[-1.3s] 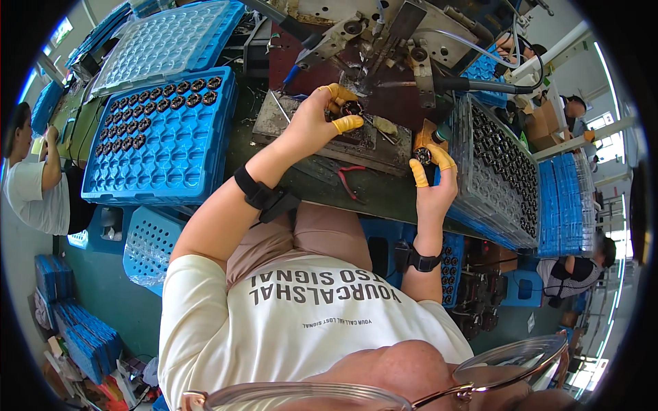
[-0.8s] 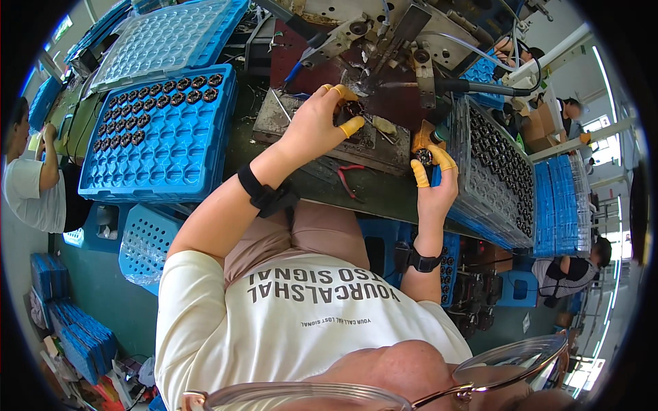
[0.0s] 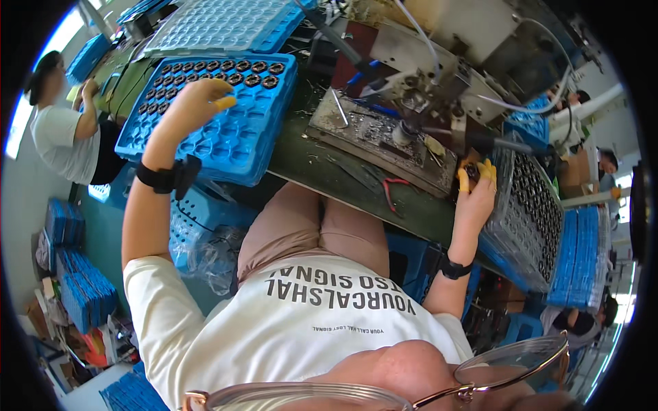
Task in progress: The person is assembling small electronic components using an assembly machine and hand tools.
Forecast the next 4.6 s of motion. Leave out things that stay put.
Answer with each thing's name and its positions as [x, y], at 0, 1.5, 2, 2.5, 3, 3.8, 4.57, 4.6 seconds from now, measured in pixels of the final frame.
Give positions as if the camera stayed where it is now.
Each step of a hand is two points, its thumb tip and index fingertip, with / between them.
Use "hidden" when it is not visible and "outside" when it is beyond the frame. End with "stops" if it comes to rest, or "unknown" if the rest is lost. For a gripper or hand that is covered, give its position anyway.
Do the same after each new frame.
black ring-shaped coil component: [472, 172] [519, 203] [506, 200] [504, 195] [506, 195] [510, 199] stops
black ring-shaped coil component: [408, 127] [408, 127] [408, 127] [408, 127] [408, 127] [408, 127] [464, 176] [465, 176]
black ring-shaped coil component: [235, 79] [264, 90] [277, 119] [241, 110] [240, 110] [280, 131] [394, 122] [394, 121]
left hand: [231, 101]/[229, 89] [263, 105]/[263, 75] [274, 130]/[279, 106] [257, 118]/[256, 91] [256, 117]/[255, 96] [286, 145]/[286, 118] [401, 134]/[403, 110] [401, 134]/[403, 110]
right hand: [463, 169]/[481, 166] [520, 207]/[521, 198] [512, 203]/[513, 201] [507, 199]/[510, 194] [509, 199]/[511, 193] [405, 142]/[423, 125] [450, 180]/[470, 168] [451, 181]/[471, 170]

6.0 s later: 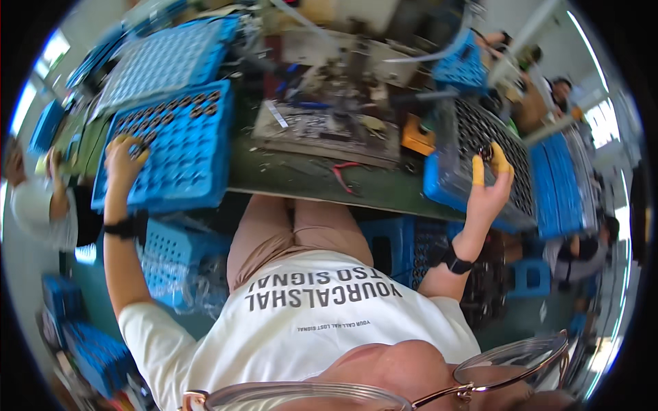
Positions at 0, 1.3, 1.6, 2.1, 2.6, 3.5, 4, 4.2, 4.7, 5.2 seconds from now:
black ring-shaped coil component: [343, 112] [343, 112] [343, 112] [343, 112] [343, 112] [387, 130] [404, 143] [403, 141] [407, 142] [408, 145]
black ring-shaped coil component: [137, 150] [192, 145] [194, 148] [199, 149] [201, 151] [291, 121] [341, 109] stops
left hand: [143, 153]/[136, 143] [203, 152]/[192, 134] [209, 153]/[196, 134] [212, 154]/[201, 136] [214, 157]/[203, 139] [309, 129]/[305, 104] [347, 122]/[345, 100] [347, 123]/[344, 102] stops
right hand: [476, 156]/[494, 145] [480, 160]/[489, 150] [488, 162]/[495, 153] [491, 163]/[495, 164] [493, 166]/[501, 160] [380, 136]/[396, 121] [396, 150]/[414, 138] [395, 148]/[412, 137] [398, 150]/[415, 137] [400, 153]/[417, 140]

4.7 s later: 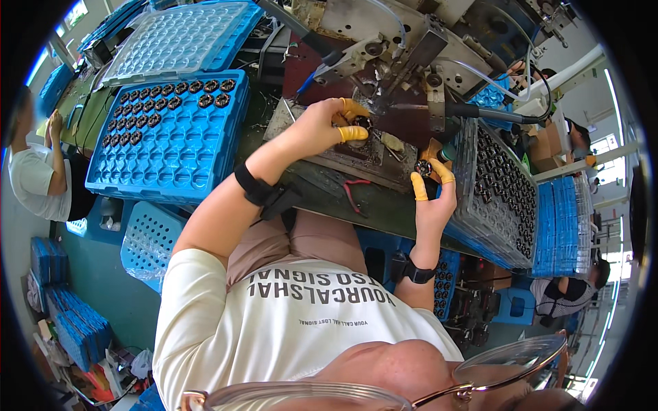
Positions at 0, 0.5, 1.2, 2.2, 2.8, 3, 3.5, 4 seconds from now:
black ring-shaped coil component: [424, 167] [424, 172] [428, 159] [506, 215] hidden hidden hidden hidden
black ring-shaped coil component: [136, 137] [136, 137] [136, 137] [139, 132] [213, 129] [214, 131] [212, 133] [210, 136]
left hand: [365, 137]/[363, 115] [365, 139]/[363, 116] [281, 143]/[279, 118] [147, 130]/[144, 112] [216, 141]/[212, 119] [215, 142]/[210, 121] [216, 145]/[210, 123] [217, 149]/[209, 125]
right hand: [413, 174]/[432, 163] [414, 177]/[434, 167] [421, 159]/[436, 151] [500, 216]/[512, 212] [504, 202]/[509, 198] [507, 204]/[513, 198] [507, 204]/[515, 200] [509, 205]/[518, 201]

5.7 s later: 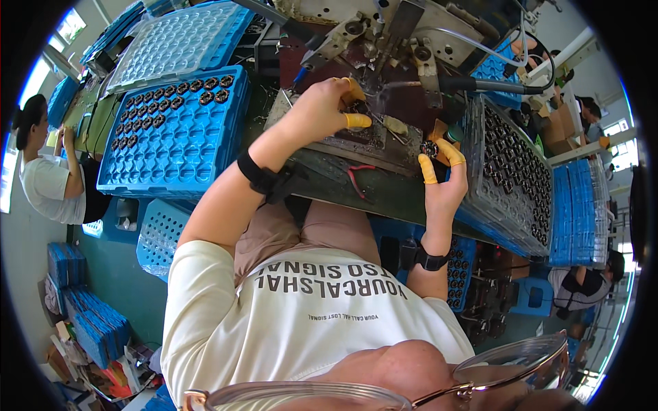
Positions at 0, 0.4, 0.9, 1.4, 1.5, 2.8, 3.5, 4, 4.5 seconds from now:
black ring-shaped coil component: [429, 149] [443, 143] [442, 136] [473, 152] [491, 156] hidden hidden hidden hidden
black ring-shaped coil component: [357, 107] [368, 104] [375, 104] hidden hidden hidden hidden hidden hidden
black ring-shaped coil component: [132, 141] [132, 141] [132, 141] [121, 146] [118, 142] [205, 131] stops
left hand: [365, 121]/[358, 96] [369, 120]/[360, 90] [198, 128]/[195, 113] [133, 139]/[126, 129] [128, 139]/[121, 130] [210, 141]/[201, 122] [203, 141]/[193, 121] stops
right hand: [421, 155]/[440, 143] [431, 144]/[449, 133] [435, 136]/[452, 129] [468, 157]/[484, 143] [484, 162]/[501, 150] [527, 193]/[532, 185] stops

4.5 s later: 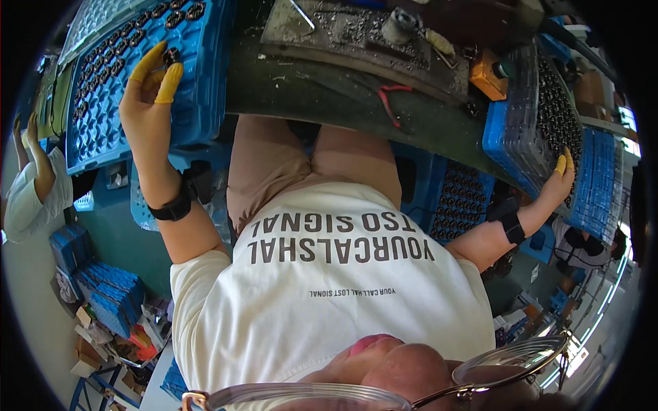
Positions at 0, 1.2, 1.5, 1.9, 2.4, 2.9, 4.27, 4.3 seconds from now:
black ring-shaped coil component: hidden [476, 73] [471, 61] [450, 55] stops
black ring-shaped coil component: [171, 58] [171, 62] [172, 63] [175, 62] [166, 57] [405, 11] [403, 16] [399, 15]
left hand: [168, 73]/[153, 53] [178, 74]/[162, 52] [180, 74]/[164, 52] [183, 73]/[167, 50] [176, 68]/[157, 45] [390, 26]/outside [408, 30]/outside [410, 33]/outside
right hand: [563, 153]/[567, 146] [481, 73]/[484, 58] [473, 67]/[474, 51] [459, 53]/[464, 44] [458, 108]/[463, 96] [425, 119]/[431, 105] [486, 70]/[512, 62] [487, 68]/[512, 61]

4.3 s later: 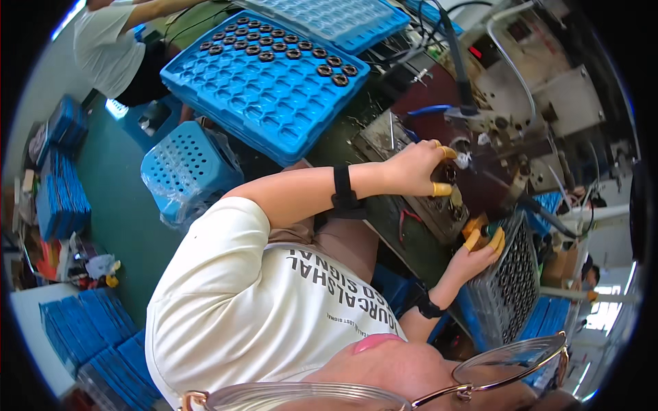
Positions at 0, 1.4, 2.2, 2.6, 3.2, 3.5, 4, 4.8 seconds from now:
black ring-shaped coil component: [445, 172] hidden hidden hidden hidden [443, 171] [465, 197] [467, 238]
black ring-shaped coil component: [216, 49] [215, 33] [328, 123] [329, 129] [329, 132] [331, 131] [382, 137] [443, 168]
left hand: [445, 185]/[449, 153] [220, 41]/[220, 30] [326, 136]/[334, 115] [328, 140]/[334, 121] [329, 143]/[337, 122] [330, 142]/[339, 120] [384, 152]/[395, 129] [444, 183]/[450, 163]
right hand: [478, 228]/[498, 228] [439, 243]/[452, 235] [434, 242]/[445, 234] [436, 235]/[449, 228] [434, 185]/[451, 183] [432, 180]/[450, 179] [455, 195]/[476, 195] [456, 233]/[476, 236]

